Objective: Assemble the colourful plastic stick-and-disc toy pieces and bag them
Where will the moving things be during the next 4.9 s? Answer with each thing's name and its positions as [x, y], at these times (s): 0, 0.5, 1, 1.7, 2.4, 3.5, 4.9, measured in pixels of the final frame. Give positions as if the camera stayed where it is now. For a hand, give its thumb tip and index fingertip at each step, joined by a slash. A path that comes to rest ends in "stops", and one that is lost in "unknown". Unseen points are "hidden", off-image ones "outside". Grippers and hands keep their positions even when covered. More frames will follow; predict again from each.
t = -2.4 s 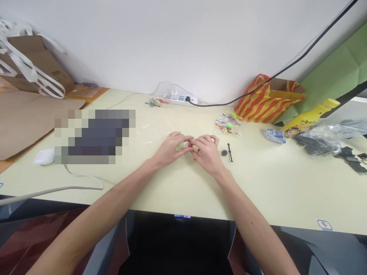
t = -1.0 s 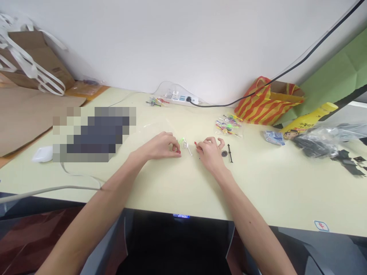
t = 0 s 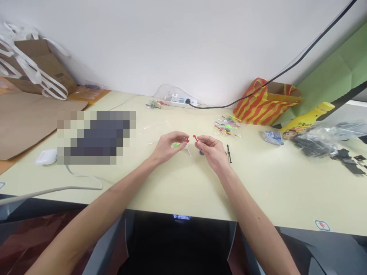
red plastic stick: [197, 140] [198, 140] [197, 143] [193, 146] [193, 147] [194, 151] [190, 151]
red plastic disc: [188, 141] [186, 140] [186, 139] [190, 145] [190, 145] [192, 151] [190, 149]
left hand: [188, 145]/[190, 138] [188, 144]/[188, 138] [187, 145]/[188, 138] [191, 151]/[192, 145] [190, 149]/[191, 143] [192, 153]/[194, 148] [189, 152]/[196, 150]
right hand: [197, 143]/[199, 139] [197, 141]/[199, 142] [194, 145]/[199, 145] [191, 147]/[193, 145] [192, 147]/[194, 146] [191, 152]/[196, 150] [203, 152]/[201, 155]

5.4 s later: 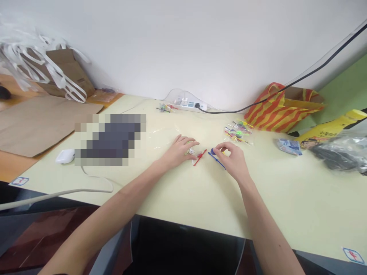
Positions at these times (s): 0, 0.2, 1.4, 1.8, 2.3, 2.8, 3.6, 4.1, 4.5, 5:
blue plastic stick: [217, 160] [217, 160] [211, 155] [215, 153] [214, 150] [211, 154] [209, 156] stops
blue plastic disc: [213, 151] [216, 150] [199, 150] [199, 150] [199, 148] [201, 150] [205, 156] stops
left hand: [197, 158]/[200, 146] [196, 156]/[199, 144] [199, 154]/[204, 150] [201, 153]/[202, 149] [199, 153]/[200, 146] [202, 155]/[202, 150] [205, 160]/[207, 156] stops
right hand: [214, 149]/[215, 153] [215, 147]/[217, 150] [215, 158]/[212, 160] [214, 148]/[214, 146] [214, 145]/[215, 147] [208, 152]/[211, 153] [208, 156]/[211, 153] [208, 155]/[209, 157] stops

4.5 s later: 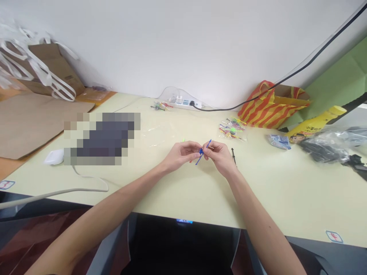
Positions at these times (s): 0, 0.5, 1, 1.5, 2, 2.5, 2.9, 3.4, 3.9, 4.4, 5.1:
blue plastic stick: [203, 152] [200, 155] [200, 155] [201, 152] [205, 153] [208, 153] [209, 153] [208, 153] [208, 151] [214, 146] [210, 154]
blue plastic disc: [201, 151] [201, 153] [200, 152] [199, 150] [200, 151] [201, 152] [201, 150] [201, 151] [202, 149] [209, 145] [204, 152]
left hand: [201, 156]/[203, 151] [201, 157]/[203, 153] [200, 156]/[202, 152] [199, 153]/[201, 150] [200, 154]/[202, 150] [201, 155]/[202, 151] [199, 155]/[200, 146] [199, 155]/[200, 150] [201, 154]/[201, 147] [200, 153]/[200, 142] [196, 151]/[201, 149]
right hand: [202, 150]/[204, 152] [202, 151]/[203, 153] [201, 152]/[205, 151] [201, 148]/[206, 150] [202, 148]/[206, 151] [202, 148]/[206, 152] [201, 149]/[203, 152] [201, 151]/[205, 153] [203, 145]/[204, 151] [210, 141]/[210, 145] [209, 150]/[207, 148]

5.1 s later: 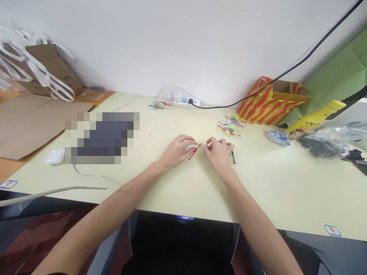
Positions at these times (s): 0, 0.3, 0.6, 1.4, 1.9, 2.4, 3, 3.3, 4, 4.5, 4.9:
yellow plastic stick: hidden hidden hidden hidden hidden [219, 156] [220, 156] [220, 155] [221, 140] [218, 145] [215, 148]
yellow plastic disc: hidden hidden [219, 154] [220, 153] [215, 148] [214, 148] [213, 147] [213, 146] [210, 148] [212, 148] [213, 149]
left hand: [194, 149]/[199, 146] [195, 154]/[199, 152] [196, 153]/[199, 151] [222, 159]/[225, 151] [218, 153]/[218, 150] [210, 153]/[217, 151] [209, 150]/[212, 150] [210, 150]/[213, 149] stops
right hand: [208, 147]/[206, 146] [212, 140]/[213, 144] [223, 135]/[224, 142] [227, 147]/[225, 150] [218, 151]/[219, 153] [216, 154]/[217, 156] [219, 154]/[218, 156] [220, 152]/[219, 155] [217, 145]/[223, 142] [216, 148]/[218, 147] [215, 149]/[216, 149]

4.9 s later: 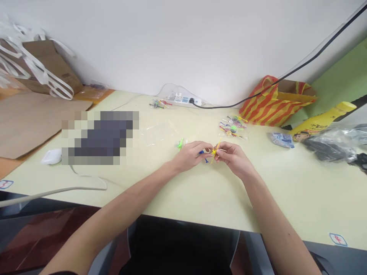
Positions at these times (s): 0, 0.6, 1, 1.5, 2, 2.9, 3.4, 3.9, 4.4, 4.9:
yellow plastic stick: [216, 151] [215, 155] [214, 156] [213, 157] [214, 151] hidden hidden [210, 159] stops
black plastic stick: hidden hidden hidden hidden [234, 156] [234, 156] [235, 157] [233, 152] [232, 146] [220, 150]
black plastic disc: [227, 157] [227, 157] [227, 157] [227, 157] [227, 157] [220, 157] [214, 157] [214, 155] [214, 153] [213, 149]
left hand: [212, 155]/[213, 152] [211, 156]/[215, 151] [212, 156]/[216, 151] [213, 157]/[216, 154] [214, 151]/[213, 147] [220, 163]/[223, 152] [216, 160]/[216, 156] [215, 158]/[216, 156] [216, 158]/[218, 153] [212, 153]/[216, 148]
right hand: [216, 152]/[217, 152] [216, 155]/[217, 155] [216, 154]/[218, 153] [214, 156]/[217, 156] [236, 139]/[239, 144] [220, 154]/[223, 153] [232, 149]/[240, 152] [238, 157]/[238, 160] [230, 148]/[231, 147] [220, 152]/[221, 151]

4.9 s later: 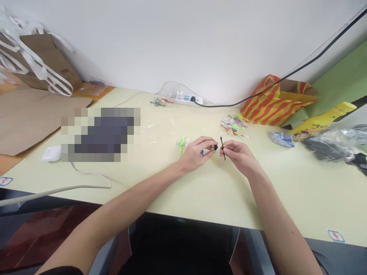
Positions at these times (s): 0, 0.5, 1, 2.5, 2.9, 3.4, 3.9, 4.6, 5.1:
black plastic stick: [222, 148] [221, 151] [221, 150] [221, 153] [220, 151] [231, 149] [226, 153] [225, 152] [227, 148]
black plastic disc: [215, 147] [218, 150] [218, 150] [219, 153] [217, 151] [211, 156] [211, 156] [213, 153] [225, 143]
left hand: [214, 151]/[219, 146] [217, 155]/[218, 149] [217, 156]/[219, 149] [220, 158]/[221, 152] [218, 157]/[219, 150] [211, 148]/[214, 140] [213, 152]/[212, 148] [216, 157]/[215, 157] [229, 146]/[221, 144]
right hand: [222, 150]/[223, 149] [221, 152]/[221, 152] [221, 152]/[221, 151] [220, 156]/[218, 153] [222, 149]/[222, 149] [226, 144]/[229, 147] [220, 146]/[223, 146] [221, 146]/[224, 149] [228, 145]/[229, 143]

